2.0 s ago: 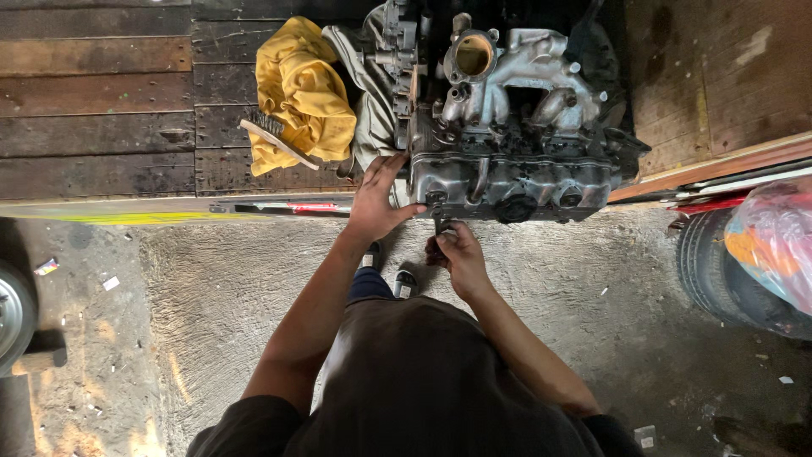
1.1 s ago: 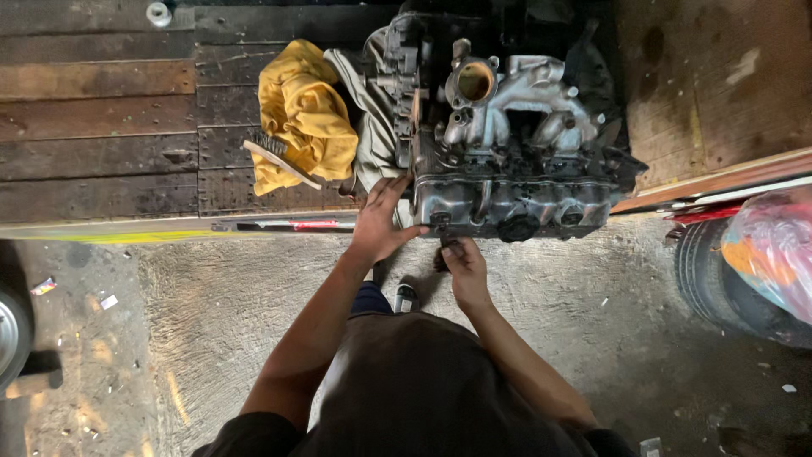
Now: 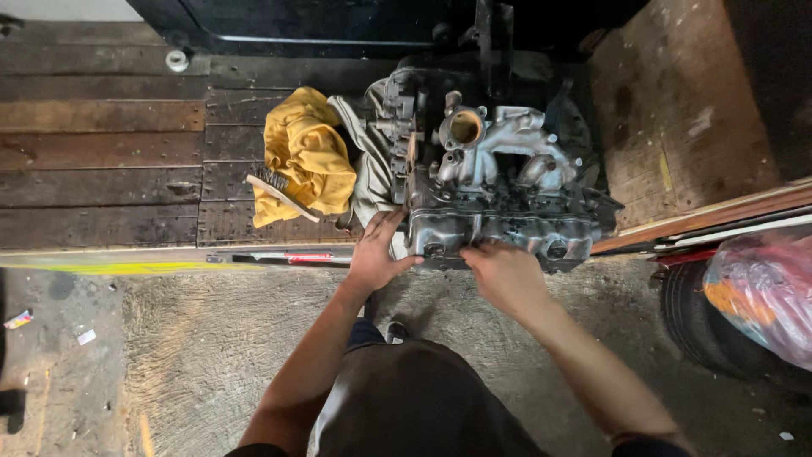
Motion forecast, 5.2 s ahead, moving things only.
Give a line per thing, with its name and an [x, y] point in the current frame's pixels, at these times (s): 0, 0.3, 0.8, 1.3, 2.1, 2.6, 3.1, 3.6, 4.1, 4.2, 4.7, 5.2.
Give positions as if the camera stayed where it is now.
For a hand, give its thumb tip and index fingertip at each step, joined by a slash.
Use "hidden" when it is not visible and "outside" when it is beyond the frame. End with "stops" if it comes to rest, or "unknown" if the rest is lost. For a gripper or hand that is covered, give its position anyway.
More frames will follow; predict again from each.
metal wrench: [459, 254] [475, 267] [447, 276] [447, 274] [457, 250] [470, 264] [462, 286] [460, 285] [469, 271] [468, 267] [463, 266] [460, 266]
left hand: [422, 262]/[402, 209] [421, 260]/[403, 208] [424, 261]/[406, 209] [424, 263]/[406, 211] [424, 257]/[404, 206] [425, 261]/[404, 208] [425, 268]/[409, 212] [431, 269]/[415, 215] [436, 265]/[415, 214] [433, 264]/[411, 215] [422, 268]/[399, 222] [416, 256]/[380, 218]
right hand: [476, 266]/[465, 255] [476, 275]/[478, 264] [448, 283]/[444, 276] [446, 280]/[444, 274] [468, 256]/[467, 252] [470, 271]/[475, 261] [464, 287]/[464, 287] [464, 290]/[463, 288] [471, 278]/[475, 267] [473, 274]/[474, 264] [460, 269]/[454, 264] [469, 277]/[465, 267]

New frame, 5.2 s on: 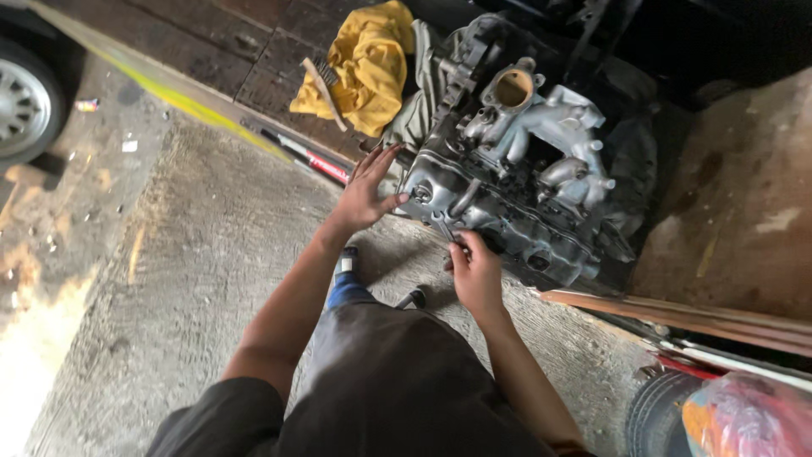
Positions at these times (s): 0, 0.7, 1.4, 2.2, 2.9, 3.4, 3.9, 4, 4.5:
metal wrench: [448, 231] [435, 223] [451, 221] [444, 243] [446, 234] [444, 200] [483, 229] [477, 238] [445, 236]
left hand: [410, 200]/[396, 146] [416, 202]/[404, 149] [422, 213]/[417, 148] [418, 213]/[409, 145] [419, 214]/[407, 145] [420, 208]/[419, 128] [423, 211]/[420, 136] [421, 211]/[419, 136] [420, 214]/[426, 144]
right hand: [451, 246]/[452, 236] [435, 236]/[438, 225] [463, 233]/[466, 227] [443, 252]/[445, 244] [443, 244]/[450, 239] [455, 223]/[456, 225] [484, 237]/[490, 229] [470, 245]/[475, 238] [444, 243]/[446, 237]

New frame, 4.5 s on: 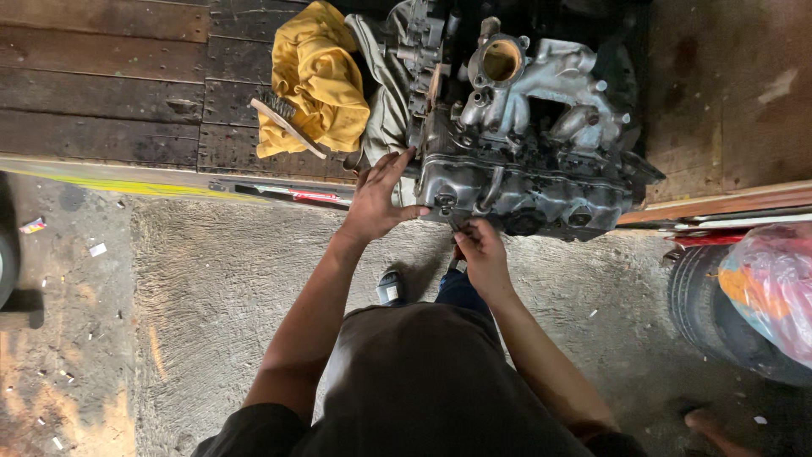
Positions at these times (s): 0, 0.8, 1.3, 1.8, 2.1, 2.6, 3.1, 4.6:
metal wrench: [457, 227] [464, 210] [475, 197] [454, 231] [453, 229] [456, 226] [458, 198] [451, 225]
right hand: [459, 235]/[458, 228] [481, 220]/[476, 214] [493, 205]/[493, 195] [457, 240]/[455, 234] [454, 236]/[452, 228] [457, 235]/[455, 229] [478, 218]/[477, 218] [455, 235]/[454, 227]

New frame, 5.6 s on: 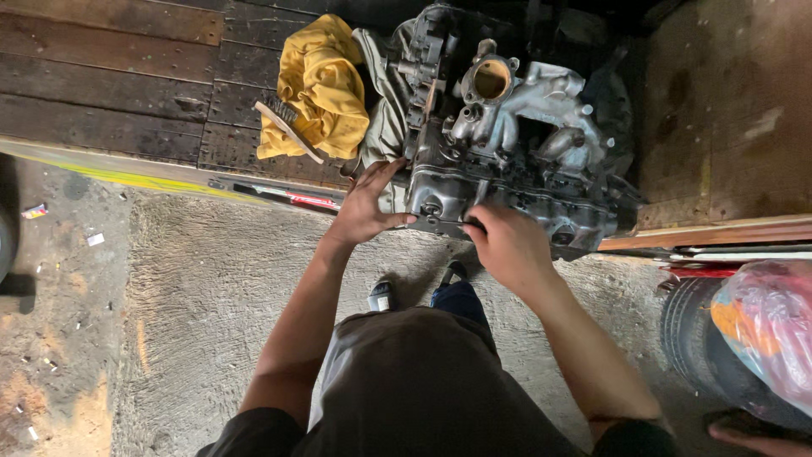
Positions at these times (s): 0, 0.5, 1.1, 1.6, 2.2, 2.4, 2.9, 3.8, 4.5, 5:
metal wrench: [454, 223] [447, 241] [444, 241] [454, 239] [477, 210] [485, 201] [441, 235] [432, 233] [456, 210] [447, 199]
right hand: [467, 229]/[475, 222] [453, 254]/[455, 246] [444, 252]/[444, 247] [462, 246]/[466, 245] [472, 205]/[463, 199] [501, 209]/[501, 198] [438, 249]/[435, 243] [428, 239]/[429, 231] [475, 222]/[476, 221] [471, 210]/[467, 204]

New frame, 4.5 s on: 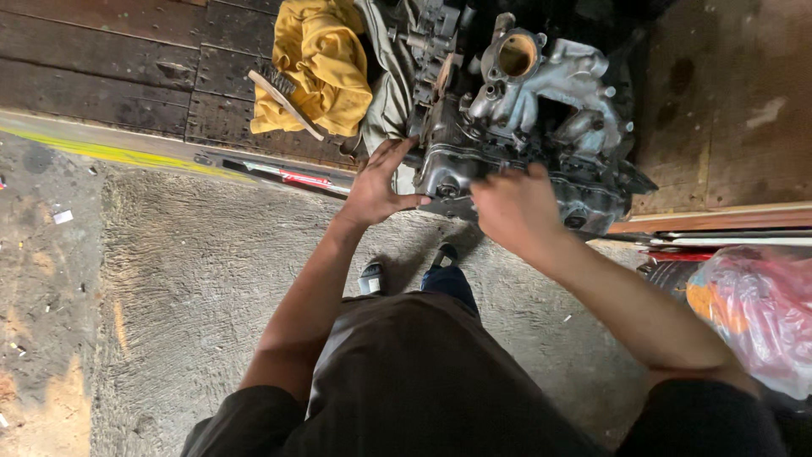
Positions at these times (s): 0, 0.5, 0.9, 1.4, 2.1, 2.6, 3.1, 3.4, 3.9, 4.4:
metal wrench: [466, 192] [458, 180] [449, 229] [441, 221] [447, 221] [463, 211] [485, 199] [455, 224] [445, 225] [440, 219]
right hand: [485, 205]/[486, 204] [484, 192]/[479, 186] [451, 237]/[451, 230] [443, 228]/[442, 220] [444, 228]/[448, 221] [470, 195]/[472, 197] [505, 206]/[500, 196] [457, 237]/[456, 227] [446, 236]/[444, 224] [440, 231]/[439, 217]

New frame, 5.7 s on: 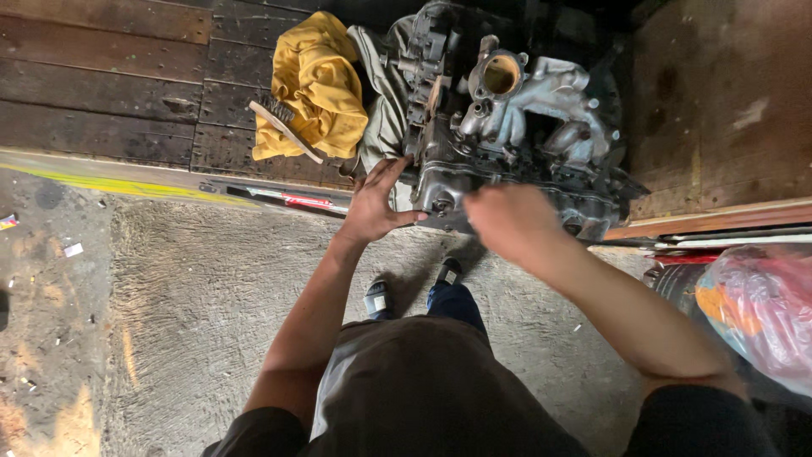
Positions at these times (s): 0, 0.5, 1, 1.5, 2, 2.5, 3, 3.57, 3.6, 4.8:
metal wrench: hidden [459, 238] [446, 232] [441, 229] [436, 227] [453, 226] [459, 219] [466, 210] [469, 211] [443, 237]
right hand: [493, 215]/[489, 215] [465, 247]/[460, 241] [447, 246]/[442, 240] [441, 240]/[436, 237] [434, 238]/[426, 233] [458, 236]/[457, 228] [467, 222]/[465, 223] [484, 220]/[478, 210] [486, 218]/[481, 207] [443, 247]/[441, 239]

